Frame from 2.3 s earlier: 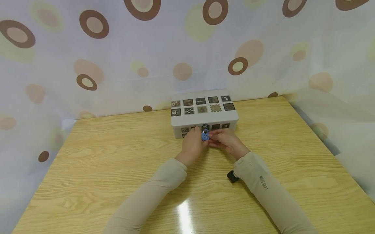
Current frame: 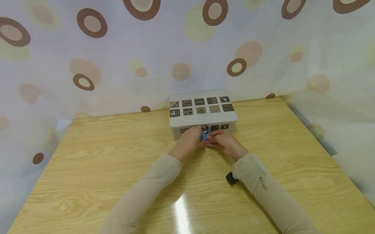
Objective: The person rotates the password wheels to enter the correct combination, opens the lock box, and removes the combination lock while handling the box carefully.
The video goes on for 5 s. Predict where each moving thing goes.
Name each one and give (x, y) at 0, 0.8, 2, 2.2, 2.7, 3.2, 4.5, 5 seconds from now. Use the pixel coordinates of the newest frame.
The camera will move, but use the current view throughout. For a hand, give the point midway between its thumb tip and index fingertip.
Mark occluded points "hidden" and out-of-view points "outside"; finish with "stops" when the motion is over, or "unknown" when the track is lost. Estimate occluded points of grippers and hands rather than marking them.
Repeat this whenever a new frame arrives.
small blue combination padlock: (204, 136) (204, 139) (172, 148) (167, 148) (158, 147) stops
left hand: (206, 137) (205, 138) (174, 145) (169, 145) (162, 145) (160, 144) (157, 143) (160, 141)
right hand: (211, 137) (211, 139) (181, 145) (176, 145) (165, 145) (165, 146) (169, 145) (179, 145)

